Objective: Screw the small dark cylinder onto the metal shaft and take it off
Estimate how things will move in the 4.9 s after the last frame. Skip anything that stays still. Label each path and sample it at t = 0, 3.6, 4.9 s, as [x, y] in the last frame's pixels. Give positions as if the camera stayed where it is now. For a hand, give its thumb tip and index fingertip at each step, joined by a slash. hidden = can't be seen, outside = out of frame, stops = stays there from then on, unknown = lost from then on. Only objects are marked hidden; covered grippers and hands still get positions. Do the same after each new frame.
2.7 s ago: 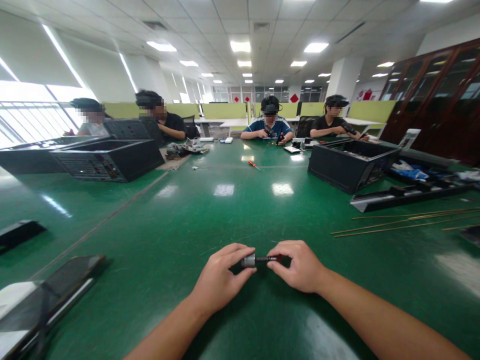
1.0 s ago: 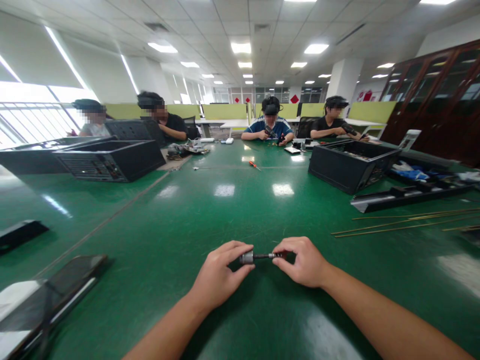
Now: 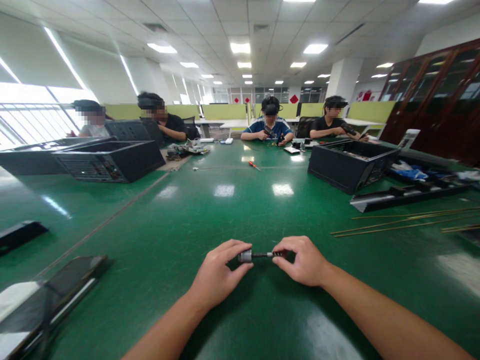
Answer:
metal shaft with gray and black housing: [246, 256] [155, 273] [257, 266]
small dark ribbed cylinder: [280, 254] hidden [275, 264]
left hand: [249, 263]/[253, 248] [180, 267]/[181, 259] [261, 272]/[266, 259]
right hand: [276, 261]/[273, 259] [267, 296]/[254, 275] [266, 268]/[264, 267]

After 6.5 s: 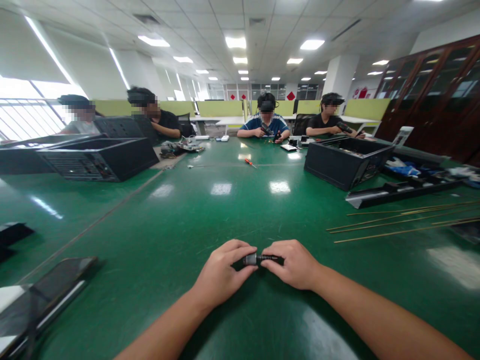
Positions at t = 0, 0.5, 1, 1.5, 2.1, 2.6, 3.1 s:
metal shaft with gray and black housing: [250, 259] [249, 258] [248, 258] [248, 256] [246, 255] [245, 251] [243, 249]
small dark ribbed cylinder: [272, 259] [273, 258] [275, 257] [275, 255] [276, 252] [278, 250] [280, 249]
left hand: [254, 264]/[258, 253] [253, 264]/[257, 252] [253, 263]/[256, 251] [251, 263]/[255, 250] [249, 261]/[254, 248] [248, 257]/[252, 245] [246, 257]/[251, 243]
right hand: [263, 264]/[261, 263] [264, 263]/[263, 263] [266, 262]/[265, 261] [267, 260]/[266, 260] [270, 258]/[268, 258] [271, 256]/[270, 255] [272, 255]/[271, 255]

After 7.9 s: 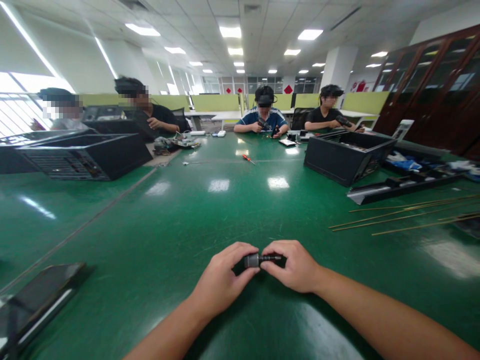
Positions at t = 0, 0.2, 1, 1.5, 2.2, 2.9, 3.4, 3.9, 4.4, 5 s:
right hand: [263, 267]/[262, 263] [263, 266]/[263, 263] [263, 266]/[263, 266] [264, 266]/[265, 267] [265, 267]/[267, 268] [265, 266]/[267, 267] [266, 266]/[268, 268] stops

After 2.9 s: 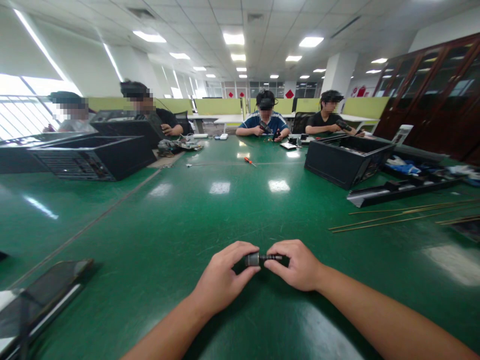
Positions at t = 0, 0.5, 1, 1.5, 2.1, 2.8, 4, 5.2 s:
metal shaft with gray and black housing: [253, 260] [252, 259] [251, 258] [251, 258] [251, 257] [249, 256] [247, 254] [228, 234]
small dark ribbed cylinder: [275, 258] [276, 257] [278, 256] [278, 256] [279, 255] [279, 254] [281, 251] [284, 248]
left hand: [256, 266]/[260, 255] [255, 265]/[258, 253] [254, 265]/[257, 252] [253, 265]/[258, 251] [253, 265]/[257, 251] [251, 264]/[255, 249] [248, 261]/[253, 247] [232, 242]/[231, 226]
right hand: [266, 264]/[268, 265] [267, 263]/[270, 266] [269, 262]/[271, 264] [270, 262]/[272, 264] [270, 262]/[272, 264] [271, 261]/[273, 262] [274, 258]/[274, 259] [276, 255]/[277, 258]

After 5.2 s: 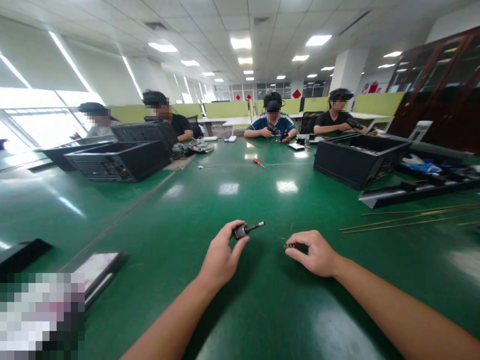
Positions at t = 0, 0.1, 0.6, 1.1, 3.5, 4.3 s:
metal shaft with gray and black housing: [241, 231] [237, 230] [165, 237] [124, 257] [175, 243] [265, 259]
small dark ribbed cylinder: [295, 246] [295, 249] [291, 255] [289, 255] hidden [281, 256]
left hand: [245, 239]/[244, 224] [240, 236]/[239, 219] [174, 237]/[171, 230] [146, 251]/[109, 235] [189, 247]/[185, 238] [271, 265]/[274, 252]
right hand: [287, 253]/[288, 255] [287, 253]/[288, 256] [284, 262]/[284, 264] [281, 261]/[282, 262] [275, 272]/[267, 243] [281, 270]/[275, 256]

